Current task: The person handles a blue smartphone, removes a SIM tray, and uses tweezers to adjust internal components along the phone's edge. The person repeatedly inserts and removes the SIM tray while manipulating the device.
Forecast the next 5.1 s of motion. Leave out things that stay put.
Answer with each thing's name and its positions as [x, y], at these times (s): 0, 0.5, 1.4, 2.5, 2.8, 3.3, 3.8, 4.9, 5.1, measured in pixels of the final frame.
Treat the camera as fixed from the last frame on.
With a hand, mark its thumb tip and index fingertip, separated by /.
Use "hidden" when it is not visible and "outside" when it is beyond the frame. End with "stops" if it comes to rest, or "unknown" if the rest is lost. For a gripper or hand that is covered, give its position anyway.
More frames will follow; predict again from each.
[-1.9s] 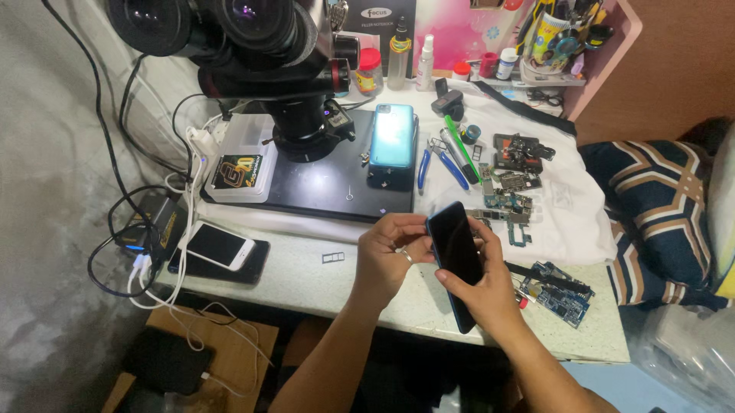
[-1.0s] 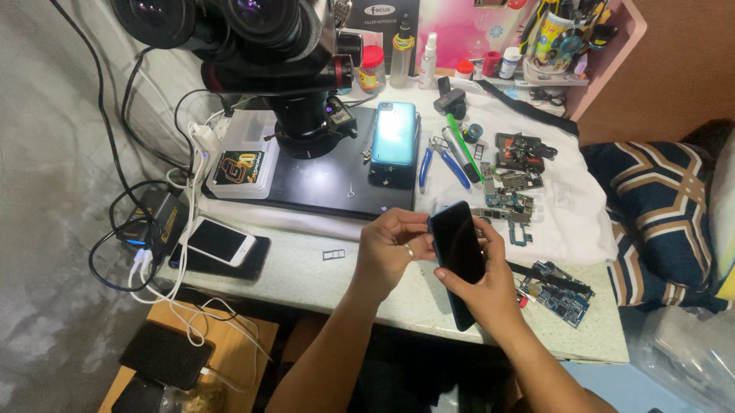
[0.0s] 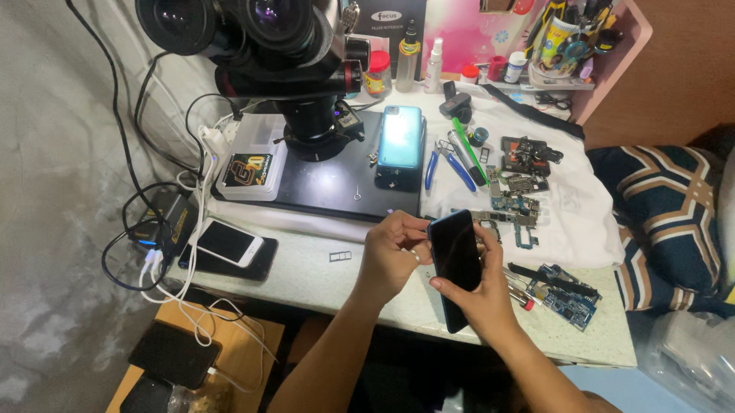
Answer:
blue smartphone: [457, 267] [450, 257] [442, 254] [477, 238] [480, 238] [487, 234] [491, 235] [476, 238] [478, 235]
left hand: [426, 243]/[428, 227] [411, 236]/[416, 219] [420, 242]/[429, 221] [461, 264]/[473, 230] [463, 265]/[477, 231] [473, 266]/[484, 232] [475, 271]/[486, 234] [463, 258]/[471, 221] [463, 254]/[470, 224]
right hand: [433, 282]/[475, 226] [430, 277]/[473, 221] [448, 262]/[465, 216] [474, 265]/[480, 222] [476, 264]/[483, 223] [478, 263]/[490, 226] [480, 264]/[492, 227] [473, 262]/[488, 212] [467, 261]/[488, 206]

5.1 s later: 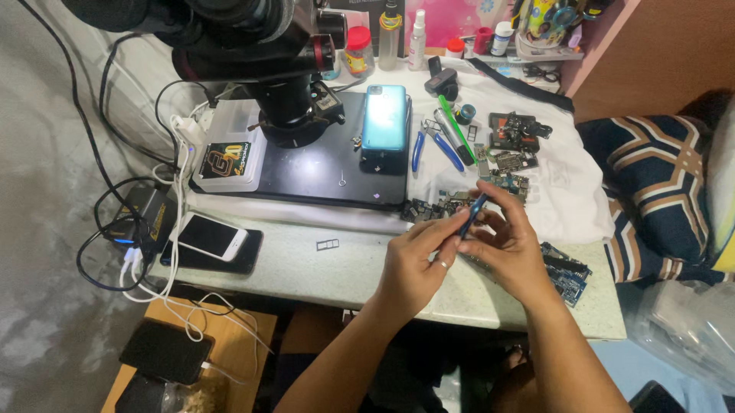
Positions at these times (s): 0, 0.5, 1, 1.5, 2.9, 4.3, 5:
blue smartphone: [470, 220] [487, 234] [619, 265] [595, 263] [679, 273] [650, 303] [595, 368]
thin metal pry tool: hidden hidden [479, 254] [479, 254] hidden [456, 245] [456, 245]
left hand: [454, 241]/[461, 209] [454, 256]/[469, 244] [443, 247]/[428, 248] [454, 266]/[444, 263] [484, 271]/[488, 262] [513, 276]/[514, 268] [511, 275]/[517, 263]
right hand: [459, 246]/[480, 189] [489, 231]/[514, 188] [717, 224]/[635, 206] [682, 215]/[608, 198] outside/[708, 245] [699, 227]/[655, 231] [551, 280]/[520, 304]

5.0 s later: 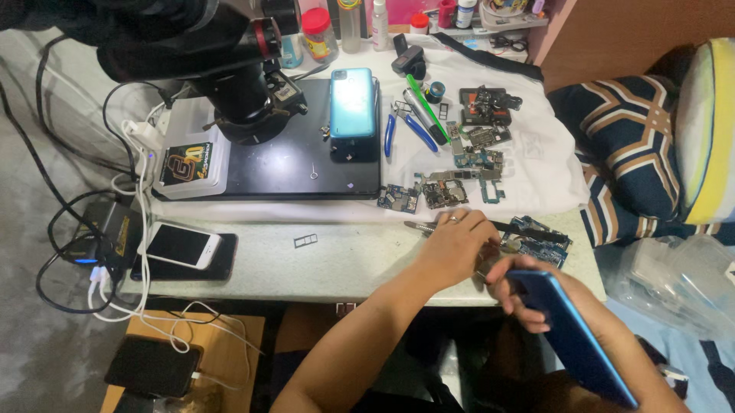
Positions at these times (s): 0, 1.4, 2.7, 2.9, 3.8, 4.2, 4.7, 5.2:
blue smartphone: [571, 337] [467, 285] [412, 232] [416, 227] [420, 226] [412, 241] [416, 230] [423, 228]
thin metal pry tool: [430, 229] [372, 226] [350, 232] [364, 269] hidden hidden [360, 265] [365, 262]
left hand: [485, 253]/[491, 241] [362, 202]/[358, 176] [361, 231]/[359, 228] [397, 246]/[383, 248] outside/[546, 408] [449, 345]/[465, 323] [395, 243]/[389, 226] [402, 241]/[398, 229]
right hand: [524, 256]/[496, 282] [434, 213]/[406, 238] [460, 183]/[447, 184] [457, 187]/[445, 187] [469, 184]/[456, 186] [456, 195]/[453, 188] [448, 203]/[449, 192] [447, 207]/[451, 195]

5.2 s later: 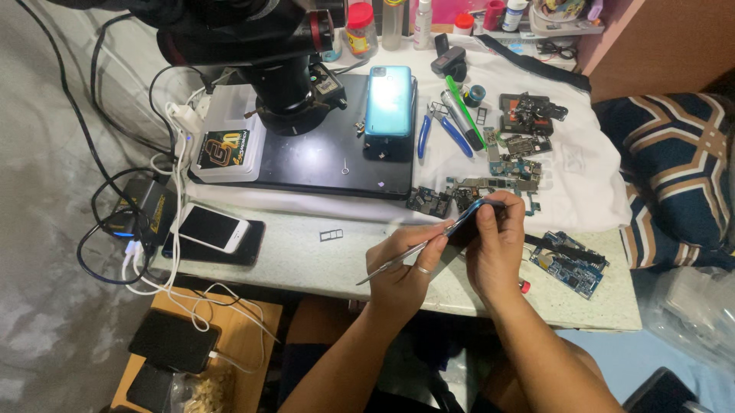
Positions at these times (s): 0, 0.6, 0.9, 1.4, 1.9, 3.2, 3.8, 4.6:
blue smartphone: [462, 228] [470, 224] [470, 225] [462, 227] [453, 228] [468, 224] [474, 230] [475, 239]
thin metal pry tool: [402, 257] [431, 282] [429, 280] [407, 264] [393, 235] [428, 293] [418, 300] [428, 323]
left hand: [442, 240]/[439, 227] [461, 248]/[453, 241] [460, 248]/[452, 239] [440, 242]/[437, 230] [431, 227]/[433, 222] [453, 262]/[447, 251] [456, 268]/[444, 263] [466, 283]/[453, 278]
right hand: [488, 209]/[492, 198] [485, 211]/[493, 204] [484, 213]/[494, 205] [468, 215]/[485, 206] [473, 204]/[480, 196] [475, 215]/[486, 197] [488, 231]/[488, 208] [491, 240]/[486, 221]

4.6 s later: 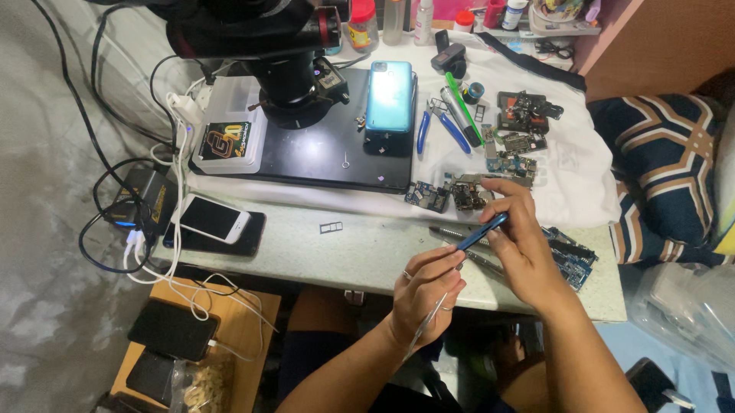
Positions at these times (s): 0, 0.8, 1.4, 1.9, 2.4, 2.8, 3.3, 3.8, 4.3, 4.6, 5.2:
thin metal pry tool: [430, 315] [432, 319] [429, 316] [412, 273] [414, 272] [422, 288] [424, 293] [439, 305] [438, 310] stops
left hand: [467, 277]/[455, 272] [469, 283]/[458, 278] [467, 280]/[455, 276] [453, 254]/[445, 247] [456, 254]/[448, 249] [464, 254]/[451, 250] [464, 254]/[450, 252] [468, 257]/[459, 258] [467, 258]/[458, 262] [464, 257]/[455, 262] [462, 258]/[452, 264]
right hand: [492, 237]/[487, 218] [492, 243]/[481, 219] [490, 245]/[481, 219] [472, 246]/[473, 220] [475, 244]/[472, 215] [470, 239]/[469, 216] [469, 238]/[467, 212] [472, 234]/[471, 215] [470, 236]/[477, 216] stops

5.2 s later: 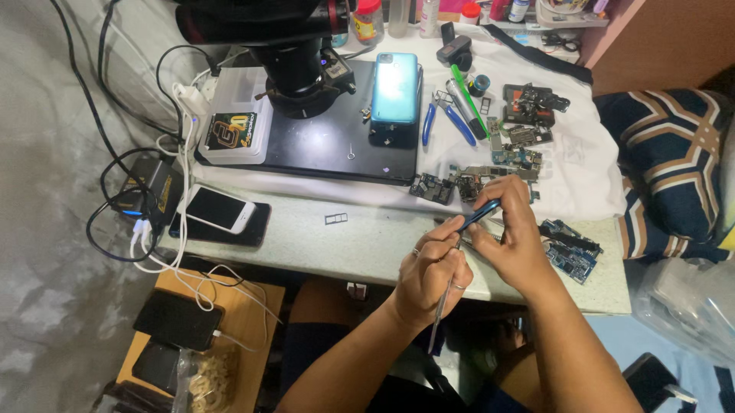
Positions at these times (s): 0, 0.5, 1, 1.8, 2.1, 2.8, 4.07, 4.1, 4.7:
thin metal pry tool: [442, 303] [395, 298] [414, 278] [424, 286] [425, 296] [447, 302] [423, 294] [422, 294] [452, 298]
left hand: [465, 250]/[455, 255] [429, 265]/[418, 270] [460, 256]/[448, 238] [467, 247]/[461, 240] [465, 247]/[458, 240] [459, 251]/[454, 237] [461, 246]/[451, 243] [461, 246]/[451, 243] [459, 254]/[458, 240]
right hand: [471, 232]/[481, 205] [487, 219]/[499, 196] [475, 235]/[484, 209] [464, 236]/[476, 211] [454, 237]/[468, 208] [443, 230]/[462, 196] [467, 224]/[480, 199] stops

